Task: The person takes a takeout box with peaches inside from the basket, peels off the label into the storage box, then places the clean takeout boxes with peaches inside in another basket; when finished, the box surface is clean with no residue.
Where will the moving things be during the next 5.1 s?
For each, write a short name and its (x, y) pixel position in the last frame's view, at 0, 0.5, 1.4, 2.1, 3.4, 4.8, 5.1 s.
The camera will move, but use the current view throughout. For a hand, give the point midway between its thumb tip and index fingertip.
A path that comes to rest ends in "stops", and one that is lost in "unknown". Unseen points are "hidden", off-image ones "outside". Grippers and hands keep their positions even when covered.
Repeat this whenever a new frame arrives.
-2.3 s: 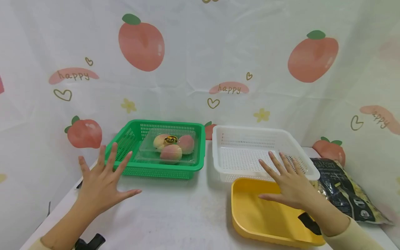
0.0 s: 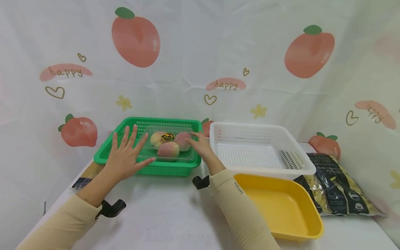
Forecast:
clear plastic takeout box of peaches: (167, 144) (167, 144) (167, 144) (167, 144) (168, 144) (162, 133) (159, 131)
black and gold sticker label: (168, 137) (168, 137) (168, 137) (168, 137) (168, 137) (164, 127) (162, 125)
left hand: (147, 147) (144, 137) (143, 121) (138, 124) (145, 135) (134, 121) (130, 120)
right hand: (187, 135) (195, 141) stops

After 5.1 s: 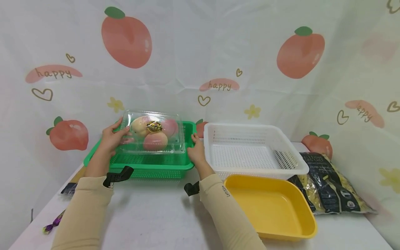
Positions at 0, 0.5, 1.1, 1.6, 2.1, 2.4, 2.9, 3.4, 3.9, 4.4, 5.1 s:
clear plastic takeout box of peaches: (152, 133) (150, 131) (148, 132) (149, 144) (142, 171) (136, 184) (130, 200) (131, 207) (137, 208) (144, 207) (170, 203)
black and gold sticker label: (154, 126) (153, 125) (151, 129) (152, 142) (146, 170) (141, 183) (132, 196) (135, 201) (140, 200) (147, 197) (174, 192)
left hand: (122, 122) (118, 118) (111, 120) (103, 133) (90, 165) (84, 178) (80, 194) (89, 199) (100, 196) (107, 194) (134, 190)

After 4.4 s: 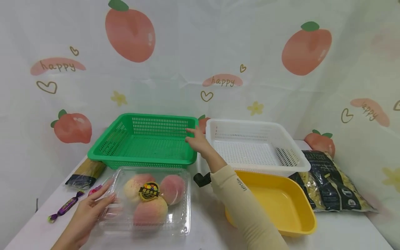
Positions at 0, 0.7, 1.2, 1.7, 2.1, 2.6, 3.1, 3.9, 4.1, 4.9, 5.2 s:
clear plastic takeout box of peaches: (146, 200) (171, 197) (184, 197) stops
black and gold sticker label: (149, 191) (175, 187) (186, 187) (185, 188) (186, 188) (186, 189) (186, 189) (187, 189) (185, 182) (186, 186) (188, 185)
left hand: (110, 186) (136, 184) (147, 189) (161, 182) (168, 183) (169, 184) unknown
right hand: (184, 134) (169, 148) (174, 171) (177, 184) (178, 185) (180, 187) (181, 185) (181, 185) (181, 181) (184, 183) (187, 181)

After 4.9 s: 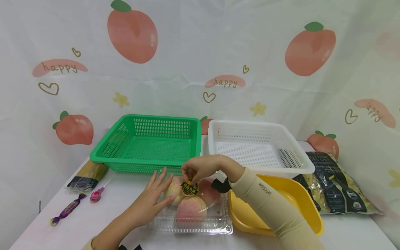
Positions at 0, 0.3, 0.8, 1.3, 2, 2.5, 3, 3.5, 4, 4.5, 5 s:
black and gold sticker label: (189, 188) (192, 187) (208, 182) (224, 181) (244, 187) (253, 201) (253, 207) (251, 207) (248, 202) stops
right hand: (187, 185) (190, 183) (205, 179) (221, 179) (243, 186) (252, 198) (252, 204) (250, 205) (250, 200) (265, 186) (280, 154)

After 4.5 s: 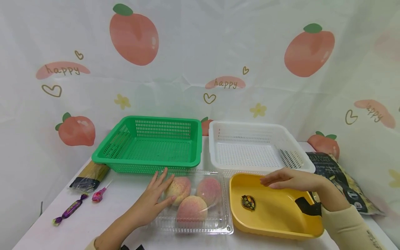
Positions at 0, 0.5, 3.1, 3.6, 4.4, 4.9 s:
clear plastic takeout box of peaches: (190, 201) (190, 201) (190, 202) (189, 202) (186, 210) (186, 208)
right hand: (266, 186) (280, 154) (290, 142) stops

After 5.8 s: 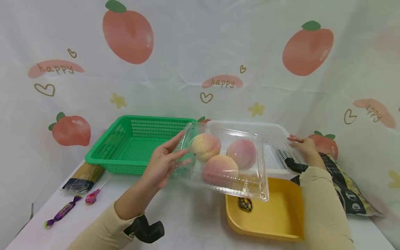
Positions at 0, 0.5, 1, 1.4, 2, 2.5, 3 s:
clear plastic takeout box of peaches: (221, 160) (230, 138) (242, 140) (245, 142) (244, 145) (249, 147) (250, 149)
left hand: (182, 140) (198, 124) (215, 125) (218, 126) (221, 130) (228, 132) (228, 133)

